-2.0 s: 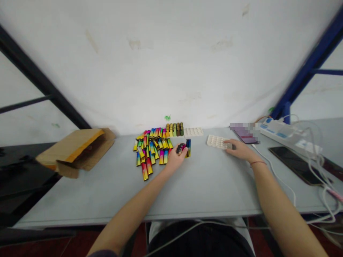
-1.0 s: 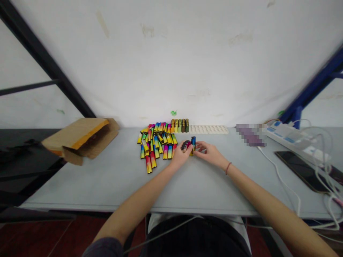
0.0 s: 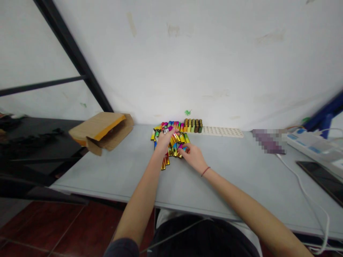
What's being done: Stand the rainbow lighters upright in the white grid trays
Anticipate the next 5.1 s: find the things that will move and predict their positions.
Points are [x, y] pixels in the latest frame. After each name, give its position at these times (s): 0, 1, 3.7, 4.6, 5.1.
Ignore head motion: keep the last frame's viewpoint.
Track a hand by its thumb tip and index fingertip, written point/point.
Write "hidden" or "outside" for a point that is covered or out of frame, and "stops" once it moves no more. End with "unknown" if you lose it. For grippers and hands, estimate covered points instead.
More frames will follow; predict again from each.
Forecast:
bunch of rainbow lighters: [169, 132] [178, 134] hidden hidden hidden
pink and gold lighter: [181, 149] [199, 140] hidden hidden hidden
left hand: [178, 125]/[176, 128] [190, 134]/[186, 133] [177, 157]/[173, 139] [218, 162]/[217, 150] [215, 163]/[215, 152]
right hand: [180, 149]/[181, 150] [198, 141]/[198, 144] [174, 144]/[176, 140] [215, 149]/[212, 144] [215, 149]/[212, 144]

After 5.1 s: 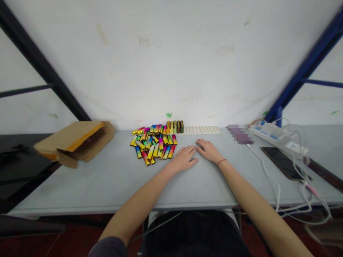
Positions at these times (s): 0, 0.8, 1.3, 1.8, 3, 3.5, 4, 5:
white grid tray: [211, 130] [211, 133] [210, 146] [207, 145] [204, 148] [201, 149] [198, 150] [197, 152]
red and gold lighter: [171, 152] [171, 152] [176, 152] [180, 152] [177, 149] [178, 149] [186, 144] [206, 141]
left hand: [198, 160]/[198, 151] [198, 161]/[197, 153] [174, 145]/[171, 147] [180, 154]/[177, 156] [176, 140]/[177, 151] [176, 140]/[178, 151] [186, 137]/[187, 144] [202, 143]/[204, 141]
right hand: [197, 147]/[195, 144] [211, 140]/[212, 138] [207, 151]/[210, 142] [204, 154]/[207, 139] [212, 156]/[213, 139] [209, 157]/[209, 144] [204, 158]/[203, 146] [201, 160]/[200, 146]

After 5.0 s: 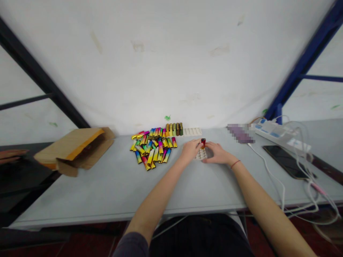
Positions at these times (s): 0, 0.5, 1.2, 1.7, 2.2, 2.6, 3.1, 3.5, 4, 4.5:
magenta and gold lighter: [174, 142] [175, 140] [184, 138] [182, 143] [183, 148] stops
left hand: [202, 144]/[204, 142] [175, 141]/[175, 142] [183, 141]/[185, 138] [182, 135]/[185, 141] [184, 139]/[185, 148] [182, 138]/[183, 147] [180, 137]/[182, 147] [176, 136]/[180, 145] [177, 134]/[183, 143] [179, 136]/[185, 144]

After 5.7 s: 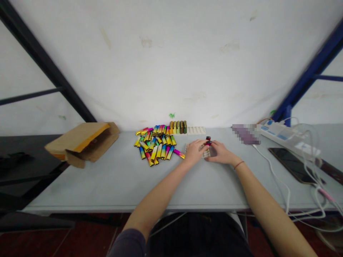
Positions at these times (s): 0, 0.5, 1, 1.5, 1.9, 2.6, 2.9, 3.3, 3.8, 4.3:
white grid tray: [204, 153] [204, 154] [202, 153] [200, 149] stops
purple and gold lighter: [180, 153] [180, 153] [180, 153] [182, 155] [187, 153] [184, 137] [181, 138] [181, 139] stops
left hand: [208, 147]/[210, 143] [208, 146]/[209, 142] [204, 145]/[205, 140] [180, 152]/[178, 152] [188, 156]/[188, 154] [187, 133]/[186, 137] [178, 127]/[183, 139] [177, 134]/[180, 141] stops

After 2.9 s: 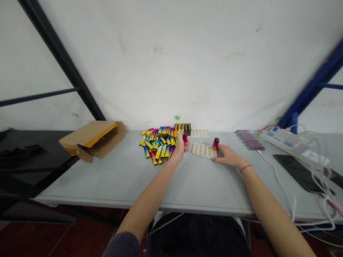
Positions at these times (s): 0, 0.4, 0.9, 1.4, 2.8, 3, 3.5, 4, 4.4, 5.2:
purple and gold lighter: [185, 139] [185, 140] [184, 141] [183, 142] [211, 149] stops
blue and gold lighter: [168, 151] [168, 151] [168, 151] [168, 151] [168, 151] [172, 151] [180, 151] [182, 136] [185, 140] [184, 143]
left hand: [183, 128]/[187, 141] [182, 135]/[185, 143] [181, 132]/[185, 143] [180, 134]/[184, 143] [208, 148]/[211, 143] [191, 144]/[192, 142] [180, 155]/[175, 155] [179, 132]/[181, 133] [180, 128]/[185, 135] [180, 136]/[184, 143]

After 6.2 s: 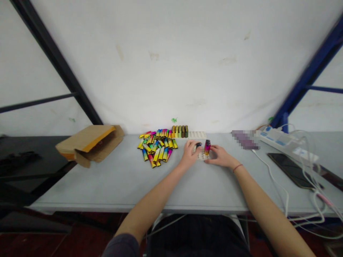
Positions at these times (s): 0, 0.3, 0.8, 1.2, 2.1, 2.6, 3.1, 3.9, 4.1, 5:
blue and gold lighter: [198, 146] [205, 152] stops
shiny gold lighter: hidden hidden hidden hidden [161, 146] [177, 138] [185, 146] [184, 147] [185, 148] [204, 151]
left hand: [200, 146]/[200, 145] [207, 155]/[209, 153] [208, 154]/[209, 149] [182, 146]/[184, 143] [163, 151]/[163, 149] [178, 132]/[176, 136] [182, 132]/[186, 140] [180, 138]/[184, 150] [182, 137]/[185, 150] [206, 153]/[209, 151]

